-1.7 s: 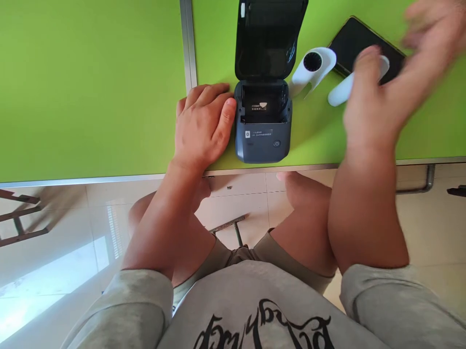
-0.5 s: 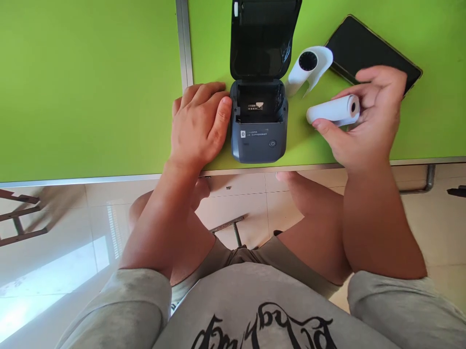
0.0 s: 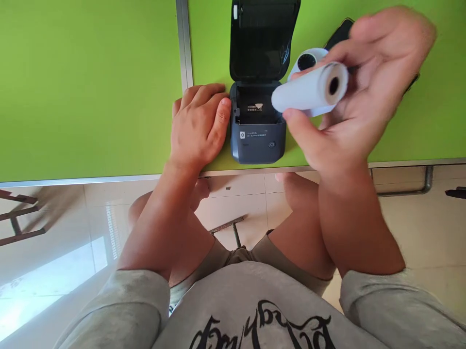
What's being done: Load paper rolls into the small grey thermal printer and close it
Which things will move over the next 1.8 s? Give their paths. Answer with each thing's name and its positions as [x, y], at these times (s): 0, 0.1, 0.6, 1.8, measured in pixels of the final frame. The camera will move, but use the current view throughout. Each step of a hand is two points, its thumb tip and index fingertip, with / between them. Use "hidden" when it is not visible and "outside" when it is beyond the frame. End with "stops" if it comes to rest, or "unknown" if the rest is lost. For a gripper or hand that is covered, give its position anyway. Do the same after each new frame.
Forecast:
thick white paper roll with narrow core: hidden [278, 93] [253, 92] [247, 123]
right hand: [297, 121]/[336, 39] [266, 110]/[274, 69] [262, 106]/[255, 90] [267, 139]/[262, 156]

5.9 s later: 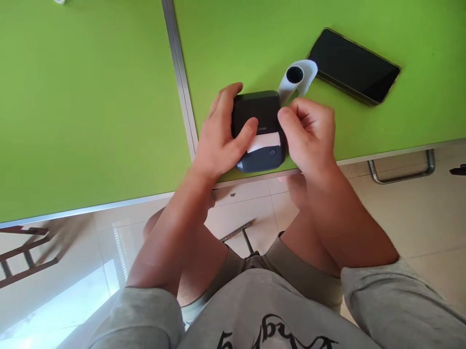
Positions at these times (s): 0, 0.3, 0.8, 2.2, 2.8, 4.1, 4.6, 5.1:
thick white paper roll with narrow core: [264, 142] [264, 142] [264, 142] [264, 142] [264, 142] [264, 142] [259, 127] [260, 126]
left hand: [259, 121]/[253, 84] [255, 128]/[242, 88] [258, 127]/[243, 90] [268, 181]/[237, 120] [262, 175]/[236, 129] [261, 176]/[232, 114] [261, 175]/[234, 116] [262, 178]/[234, 116]
right hand: [282, 103]/[291, 136] [298, 94]/[288, 127] [410, 77]/[320, 131] [300, 86]/[284, 126] [285, 94]/[290, 127] unknown

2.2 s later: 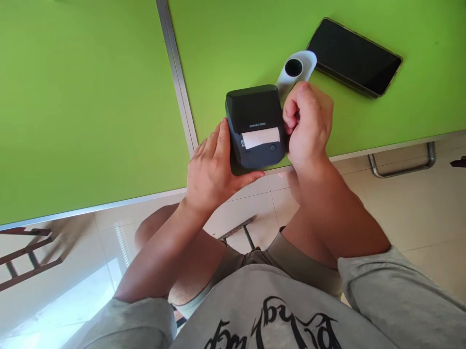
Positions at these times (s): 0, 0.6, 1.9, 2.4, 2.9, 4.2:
thick white paper roll with narrow core: [261, 138] [261, 138] [261, 138] [257, 123] [257, 123] [335, 52]
right hand: [297, 80]/[282, 122] [282, 88]/[288, 122] unknown

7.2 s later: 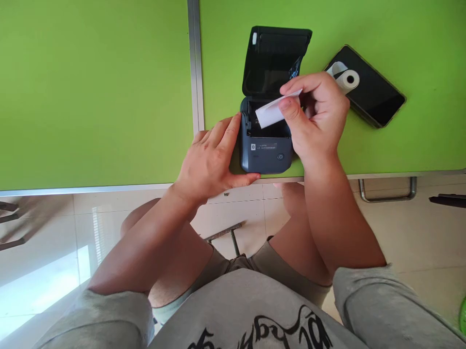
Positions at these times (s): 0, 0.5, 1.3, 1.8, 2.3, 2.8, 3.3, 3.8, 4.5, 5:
thin white paper roll with wide black core: [277, 110] [277, 105] [268, 125] [267, 134] [268, 147] stops
left hand: [264, 178]/[244, 113] [265, 178]/[245, 113] [263, 180]/[244, 109] [259, 179]/[259, 140] [258, 179]/[259, 142] [260, 181]/[254, 125] [262, 181]/[245, 114] [261, 177]/[246, 119] stops
right hand: [281, 100]/[282, 101] [280, 104]/[280, 101] [261, 132]/[273, 129] [308, 90]/[307, 103] [289, 87]/[300, 67] [267, 125]/[268, 102] [277, 103]/[275, 101] [280, 91]/[278, 93] [277, 134]/[284, 83] [288, 92]/[303, 102]

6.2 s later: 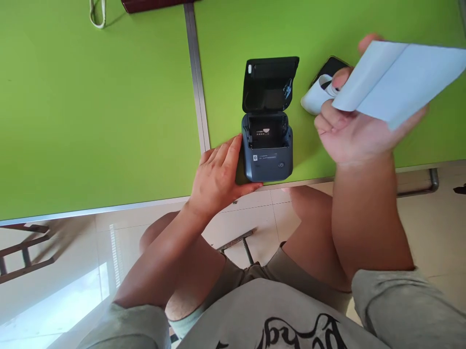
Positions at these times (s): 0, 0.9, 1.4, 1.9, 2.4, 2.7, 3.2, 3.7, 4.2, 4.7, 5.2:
thick white paper roll with narrow core: [318, 95] [318, 95] [334, 108] [335, 111] [332, 111] [369, 87] [323, 106] [273, 115] [265, 125] [266, 144] [269, 150]
thin white paper roll with wide black core: [379, 82] [307, 119] stops
left hand: [263, 185]/[245, 135] [262, 182]/[241, 134] [261, 183]/[242, 134] [260, 182]/[243, 134] [259, 182]/[242, 135] [258, 181]/[243, 135] [257, 181]/[243, 134] [258, 181]/[243, 135] [259, 181]/[241, 129] [255, 179]/[260, 149] [256, 181]/[255, 137]
right hand: [380, 58]/[334, 59] [324, 115]/[334, 98] [318, 123]/[328, 95] [318, 124]/[325, 97] [314, 122]/[331, 89] [344, 109]/[379, 82] [312, 120]/[335, 95] [270, 123]/[274, 124] [269, 125]/[273, 135] [280, 110]/[286, 69] [278, 122]/[281, 104]

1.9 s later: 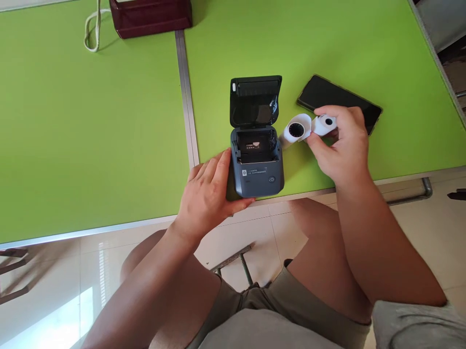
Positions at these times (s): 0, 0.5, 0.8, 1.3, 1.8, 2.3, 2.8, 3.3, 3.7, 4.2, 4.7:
thick white paper roll with narrow core: [324, 125] [321, 125] [354, 104] [311, 121] [261, 132] [253, 142] [258, 159] [261, 165] stops
black smartphone: [340, 104] [340, 104] [340, 104] [340, 104] [340, 104] [340, 104] [340, 104] [340, 104] [340, 104] [332, 99] [344, 99]
left hand: [254, 197]/[235, 149] [253, 197]/[233, 150] [252, 197]/[234, 150] [251, 196]/[234, 150] [252, 197]/[234, 150] [253, 197]/[231, 144] [248, 195]/[252, 164] [250, 196]/[246, 152] stops
right hand: [309, 137]/[313, 112] [305, 135]/[318, 105] [332, 124]/[363, 99] [302, 134]/[322, 110] [260, 139]/[263, 140] [259, 140]/[263, 151] [268, 127]/[272, 88] [268, 137]/[270, 119] [291, 120]/[289, 104] [317, 123]/[334, 88] [330, 105]/[334, 82]

